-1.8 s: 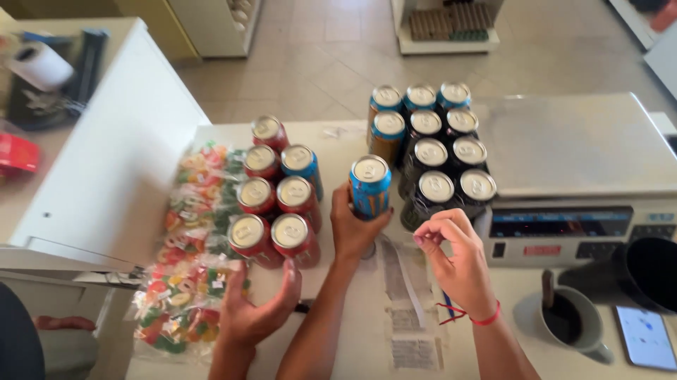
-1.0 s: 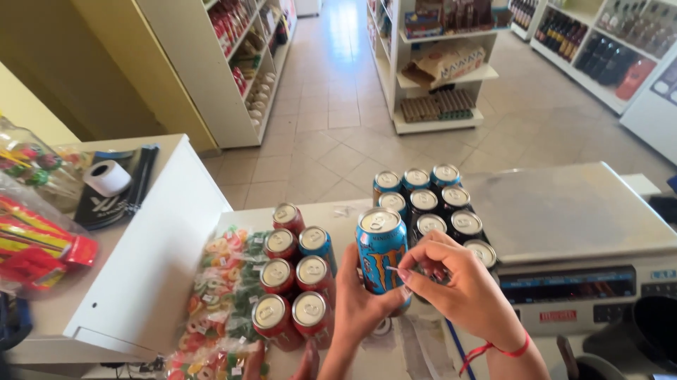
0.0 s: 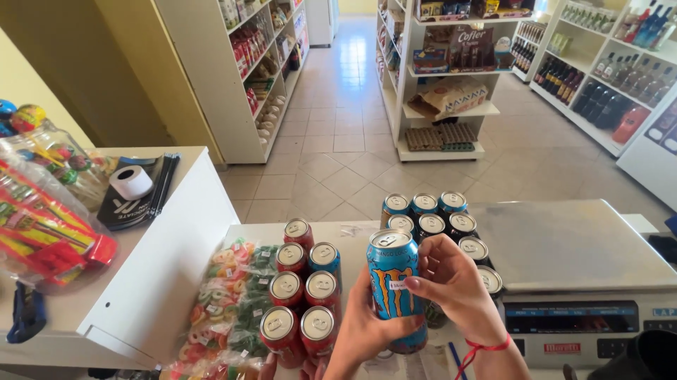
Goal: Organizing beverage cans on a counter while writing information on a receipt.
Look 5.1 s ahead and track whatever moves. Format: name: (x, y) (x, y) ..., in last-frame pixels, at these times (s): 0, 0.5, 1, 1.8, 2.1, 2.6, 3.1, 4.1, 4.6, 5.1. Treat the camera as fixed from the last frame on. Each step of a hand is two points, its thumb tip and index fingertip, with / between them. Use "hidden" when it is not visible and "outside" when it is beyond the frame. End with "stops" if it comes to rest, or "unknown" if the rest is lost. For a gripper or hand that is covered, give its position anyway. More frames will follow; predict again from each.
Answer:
blue Monster can: (398, 290) (413, 294) (343, 222) (328, 231) (328, 232) (332, 237) stops
blue Monster can: (401, 225) (401, 225) (401, 225) (401, 225) (401, 225) (401, 225) (399, 244) (391, 280) (397, 300) (398, 297)
left hand: (420, 314)/(413, 265) (424, 339)/(406, 279) (354, 311)/(324, 270) (354, 307)/(327, 274) (353, 306)/(328, 273) (363, 307)/(339, 268) (381, 322)/(360, 279) (380, 321)/(358, 280) (386, 323)/(368, 282) (434, 379)/(429, 345)
right hand: (404, 280)/(420, 261) (403, 312)/(405, 249) (337, 230)/(341, 200) (314, 242)/(324, 223) (317, 239)/(322, 224) (395, 159)/(368, 170) (395, 243)/(392, 216) (392, 286)/(380, 260) (402, 308)/(390, 280) outside

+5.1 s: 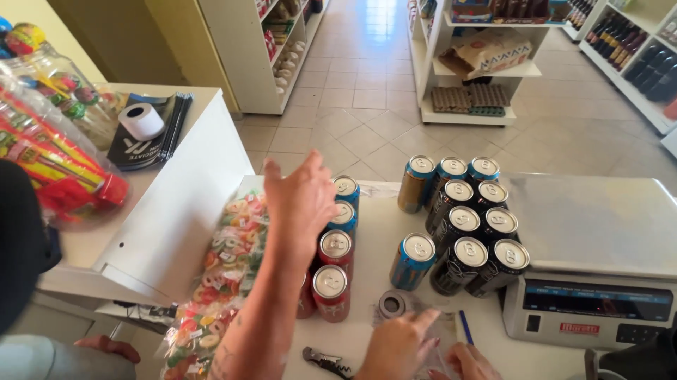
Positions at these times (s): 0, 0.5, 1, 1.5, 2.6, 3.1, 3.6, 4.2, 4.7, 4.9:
blue pen: (467, 329) (467, 329) (467, 329) (467, 329) (505, 348) (483, 339) (475, 341) (476, 345) stops
left hand: (440, 342)/(439, 309) (429, 346)/(437, 325) (445, 337)/(438, 303) (438, 329)/(434, 308) (425, 337)/(426, 328) stops
right hand: (426, 369)/(452, 366) (431, 377)/(453, 365) (444, 352)/(459, 365) (447, 370)/outside (455, 358)/(467, 360) (439, 347)/(446, 355) (434, 346)/(442, 356) stops

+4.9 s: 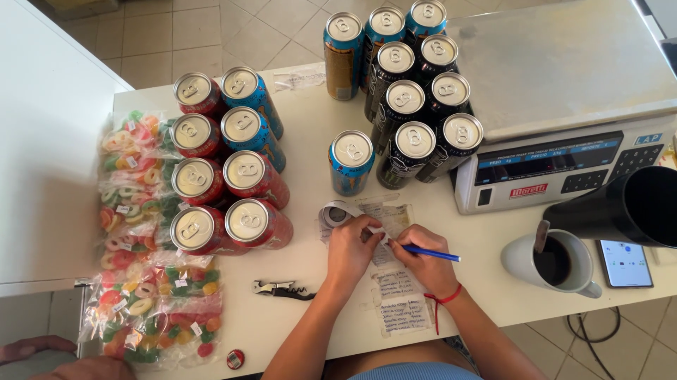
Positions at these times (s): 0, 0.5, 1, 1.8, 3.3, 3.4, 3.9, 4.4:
blue pen: (427, 252) (428, 253) (428, 253) (429, 253) (425, 227) stops
small white price sticker: hidden hidden hidden hidden hidden hidden (386, 239) (407, 239)
left hand: (380, 235)/(379, 226) (380, 234)/(379, 227) (380, 235)/(379, 227) (379, 234)/(378, 226) (385, 240)/(382, 227) (388, 239)/(383, 226) (388, 244)/(384, 227) (377, 224)/(358, 203)
right hand: (390, 240)/(399, 249) (390, 240)/(401, 250) (391, 239)/(402, 249) (392, 238)/(406, 249) (398, 248)/(406, 237) (396, 250)/(398, 239) (396, 248)/(393, 243) (409, 242)/(410, 240)

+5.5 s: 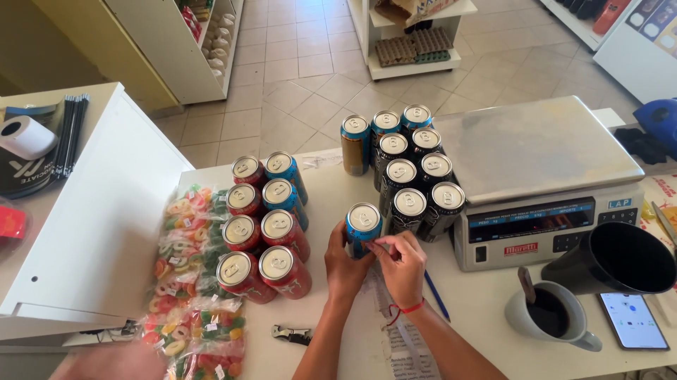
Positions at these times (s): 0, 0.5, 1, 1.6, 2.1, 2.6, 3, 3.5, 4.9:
blue Monster can: (362, 229) (365, 226) (363, 228) (365, 229) (361, 232) (337, 203) (317, 180) stops
blue Monster can: (354, 144) (354, 144) (354, 144) (354, 144) (354, 144) (354, 144) (354, 144) (352, 144) (345, 230)
left hand: (377, 247)/(346, 218) (379, 243)/(348, 218) (379, 248)/(344, 218) (372, 245)/(352, 221) (374, 251)/(343, 222) (357, 246)/(327, 228) (356, 248)/(337, 227) (360, 248)/(356, 236) (362, 236)/(328, 217)
right hand: (369, 242)/(378, 243) (376, 235)/(391, 239) (381, 237)/(389, 244) (380, 241)/(387, 242) (371, 239)/(346, 210) (346, 204)/(324, 182) (325, 177)/(302, 152) (348, 140)/(348, 111) (355, 232)/(343, 214)

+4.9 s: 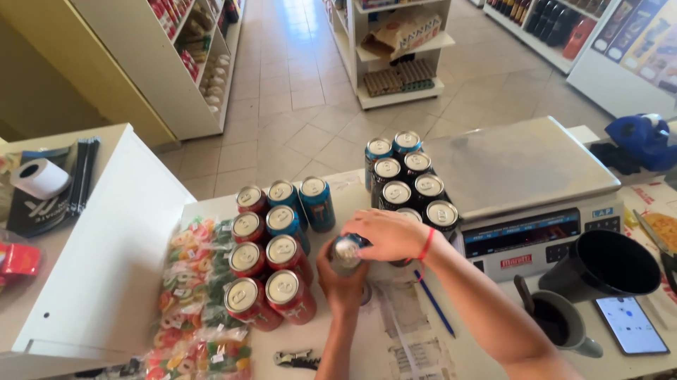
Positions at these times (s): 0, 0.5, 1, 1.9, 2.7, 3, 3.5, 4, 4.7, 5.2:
white label roll with loose strip: (364, 293) (364, 293) (364, 293) (363, 270) (350, 263) (350, 256) (346, 257) stops
blue pen: (435, 303) (435, 303) (435, 303) (435, 303) (435, 303) (430, 301) (453, 325) (439, 321) stops
left hand: (364, 258)/(330, 242) (370, 265)/(337, 239) (358, 277)/(339, 266) (403, 318)/(400, 302) (389, 306)/(388, 293) stops
right hand: (356, 254)/(345, 238) (352, 260)/(335, 237) (389, 278)/(395, 270) (409, 347)/(427, 347) (430, 344)/(443, 344) (446, 324)/(458, 323) (414, 314)/(414, 309) (400, 312)/(410, 320) stops

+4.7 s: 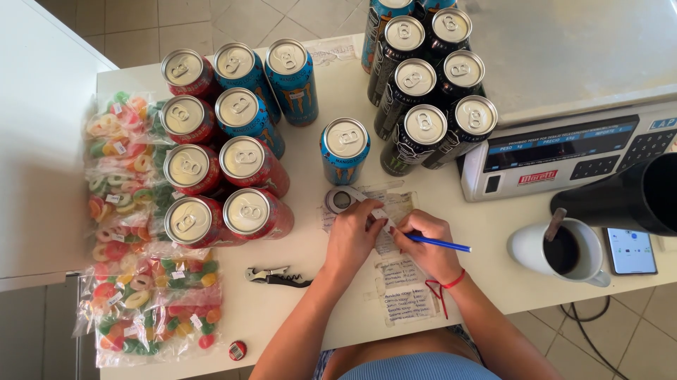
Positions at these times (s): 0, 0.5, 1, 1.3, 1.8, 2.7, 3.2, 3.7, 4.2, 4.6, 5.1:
blue pen: (435, 242) (436, 242) (436, 241) (437, 242) (437, 240) (441, 239) (443, 218) (456, 228) stops
small white price sticker: hidden hidden hidden hidden hidden hidden hidden hidden (387, 217) (391, 215) (351, 168)
left hand: (381, 220)/(380, 206) (381, 219)/(381, 205) (381, 220)/(381, 206) (380, 220)/(380, 206) (380, 221)/(380, 206) (380, 220)/(380, 205) (379, 218)/(379, 203) (383, 215)/(376, 193) (378, 212)/(370, 189) (376, 215)/(361, 196) (352, 185)/(309, 158)
right hand: (388, 229)/(400, 236) (389, 229)/(401, 238) (390, 228)/(401, 235) (390, 229)/(402, 236) (392, 227)/(403, 235) (396, 224)/(407, 234) (430, 227)/(443, 234) (395, 230)/(401, 228) (394, 223)/(393, 222) (396, 211)/(397, 216) (352, 170)/(360, 171)

